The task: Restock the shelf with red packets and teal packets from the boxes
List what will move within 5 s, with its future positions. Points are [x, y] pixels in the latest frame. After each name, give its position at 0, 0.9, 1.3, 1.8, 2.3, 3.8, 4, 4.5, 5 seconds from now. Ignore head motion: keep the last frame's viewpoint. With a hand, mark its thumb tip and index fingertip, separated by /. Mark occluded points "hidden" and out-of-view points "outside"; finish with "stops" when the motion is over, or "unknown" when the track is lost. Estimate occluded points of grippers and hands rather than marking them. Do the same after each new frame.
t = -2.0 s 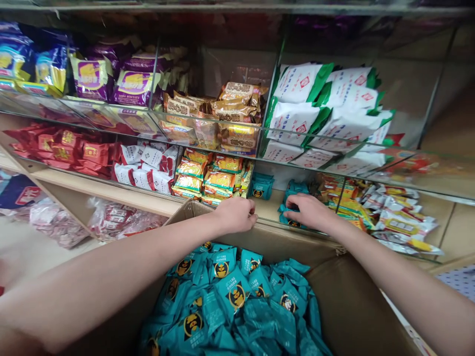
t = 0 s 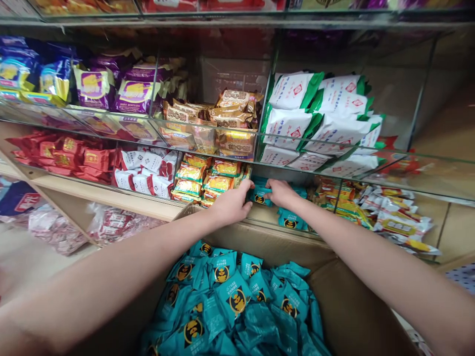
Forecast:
teal snack packet: [292, 221] [291, 218] [290, 217] [275, 217] [280, 221] [261, 204] [261, 204] hidden hidden
teal snack packet: hidden hidden hidden hidden hidden [293, 220] [292, 219] [284, 219] [276, 201]
left hand: [251, 203]/[255, 189] [252, 205]/[254, 191] [258, 207]/[257, 208] [271, 198]/[264, 213] [271, 201]/[265, 215] [269, 231]/[268, 231] [270, 230]/[270, 229] [275, 200]/[271, 214] [266, 199]/[265, 205]
right hand: [266, 197]/[265, 190] [288, 215]/[289, 208] [291, 219]/[291, 211] [278, 205]/[275, 200] [284, 208]/[285, 212] [294, 219]/[296, 209] [291, 221]/[294, 213] [279, 207]/[278, 202] [274, 198]/[274, 190]

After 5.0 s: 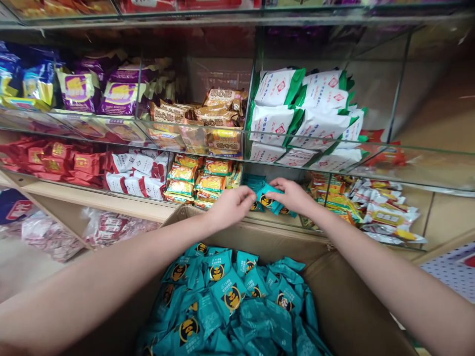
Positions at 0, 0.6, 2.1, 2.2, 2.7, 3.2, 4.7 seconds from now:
teal snack packet: [267, 198] [249, 197] [254, 199] hidden hidden hidden hidden
teal snack packet: hidden hidden [276, 203] [271, 201] [267, 207] [252, 200] hidden
left hand: [256, 197]/[257, 202] [261, 223]/[260, 225] [264, 208]/[260, 184] [266, 207]/[263, 189] [261, 195]/[259, 210] [256, 222]/[257, 225] [268, 210]/[269, 196]
right hand: [266, 195]/[267, 187] [251, 202]/[251, 194] [270, 201]/[272, 195] [269, 202]/[270, 195] [269, 208]/[269, 196] [252, 203]/[252, 196] [272, 215]/[267, 205]

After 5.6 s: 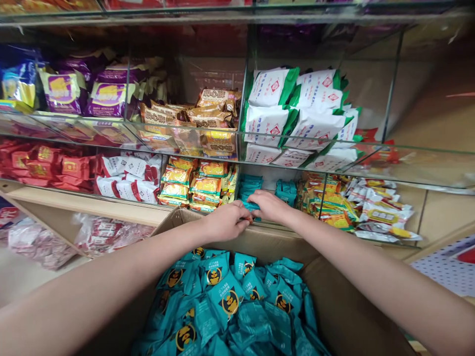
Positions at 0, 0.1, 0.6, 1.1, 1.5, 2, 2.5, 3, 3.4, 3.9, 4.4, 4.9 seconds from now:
teal snack packet: [286, 195] [286, 195] [281, 194] [276, 193] [263, 213] [260, 200] [252, 208] [251, 203] [250, 205] [250, 205] hidden hidden
teal snack packet: hidden hidden hidden hidden hidden hidden [284, 193] [284, 193] [279, 192] [274, 192] [262, 223] [267, 226]
left hand: [249, 222]/[250, 225] [249, 222]/[251, 225] [249, 223]/[251, 225] [250, 209]/[254, 198] [254, 197]/[255, 208] [242, 191]/[243, 186] [243, 203]/[245, 202] [255, 218]/[250, 214] [254, 218]/[251, 213] [252, 219]/[252, 212] [269, 221]/[268, 208] [272, 232]/[265, 217]
right hand: [251, 213]/[248, 203] [250, 210]/[249, 202] [257, 197]/[259, 193] [279, 193]/[277, 188] [267, 217]/[268, 200] [270, 203]/[272, 202] [255, 218]/[262, 211] [250, 219]/[255, 200] [271, 192]/[273, 189] [277, 193]/[277, 190] [277, 223]/[278, 212] [268, 242]/[267, 224]

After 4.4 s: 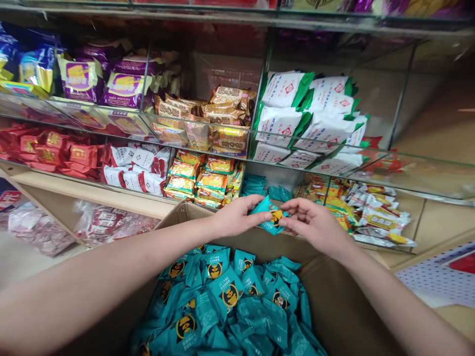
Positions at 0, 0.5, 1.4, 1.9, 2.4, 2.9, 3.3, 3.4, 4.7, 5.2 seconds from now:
teal snack packet: [270, 217] [272, 220] [281, 215] [279, 217] [278, 224] [278, 217] [267, 226] [266, 226] [284, 215] [284, 215]
teal snack packet: [280, 194] [280, 194] [280, 194] [280, 194] [280, 194] [280, 194] [280, 194] [277, 192] [284, 188] [273, 186]
left hand: [275, 217]/[273, 205] [277, 227]/[270, 213] [276, 219]/[267, 203] [272, 219]/[268, 195] [273, 223]/[265, 212] [270, 202]/[266, 191] [273, 226]/[268, 217] [270, 223]/[264, 215] [265, 216]/[261, 201] [262, 217]/[262, 211]
right hand: [282, 219]/[282, 210] [272, 236]/[271, 220] [288, 212]/[285, 210] [292, 215]/[293, 219] [290, 216]/[288, 215] [297, 211]/[300, 215] [281, 211]/[282, 206] [280, 192]/[278, 192] [286, 190]/[288, 182] [278, 186]/[286, 179]

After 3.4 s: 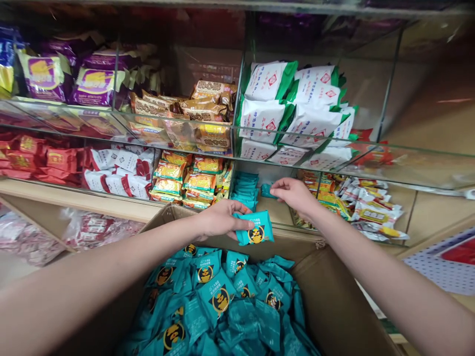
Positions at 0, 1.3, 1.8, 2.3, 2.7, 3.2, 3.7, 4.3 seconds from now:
teal snack packet: [255, 228] [274, 215] [274, 215] [274, 215] [273, 215] [280, 202] [250, 212] [252, 202]
left hand: [258, 226]/[253, 217] [253, 218]/[250, 202] [250, 219]/[251, 213] [251, 220]/[252, 216] [251, 220]/[251, 218] [254, 217]/[254, 203] [251, 197]/[251, 198] [242, 186]/[245, 190]
right hand: [270, 192]/[269, 192] [276, 189]/[278, 181] [270, 185]/[278, 177] [268, 184]/[277, 178] [264, 207]/[275, 206] [281, 203]/[275, 190] [259, 213]/[264, 194] [269, 198]/[272, 201]

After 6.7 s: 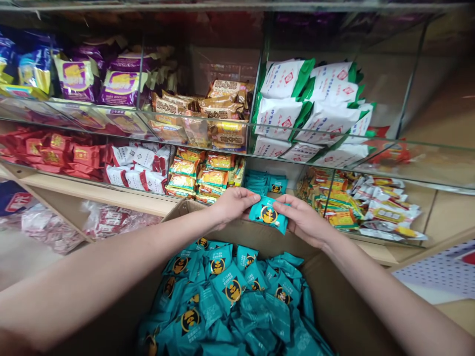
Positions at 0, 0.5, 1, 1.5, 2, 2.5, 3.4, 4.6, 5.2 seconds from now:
teal snack packet: [269, 215] [270, 212] [267, 213] [267, 210] [279, 186] [274, 182] [277, 189] [277, 189] hidden
teal snack packet: hidden hidden hidden hidden hidden hidden hidden [274, 223] [280, 187]
left hand: [266, 197]/[261, 202] [258, 191]/[252, 198] [262, 190]/[260, 201] [257, 187]/[261, 184] [256, 202]/[259, 198] [257, 208]/[259, 210] [261, 212]/[261, 213] [279, 222]/[275, 207] [263, 220]/[262, 219]
right hand: [274, 204]/[276, 205] [276, 204]/[277, 203] [273, 201]/[272, 201] [279, 194]/[280, 207] [284, 187]/[284, 181] [269, 192]/[282, 180] [266, 241]/[257, 234] [282, 236]/[280, 222] [286, 196]/[293, 184]

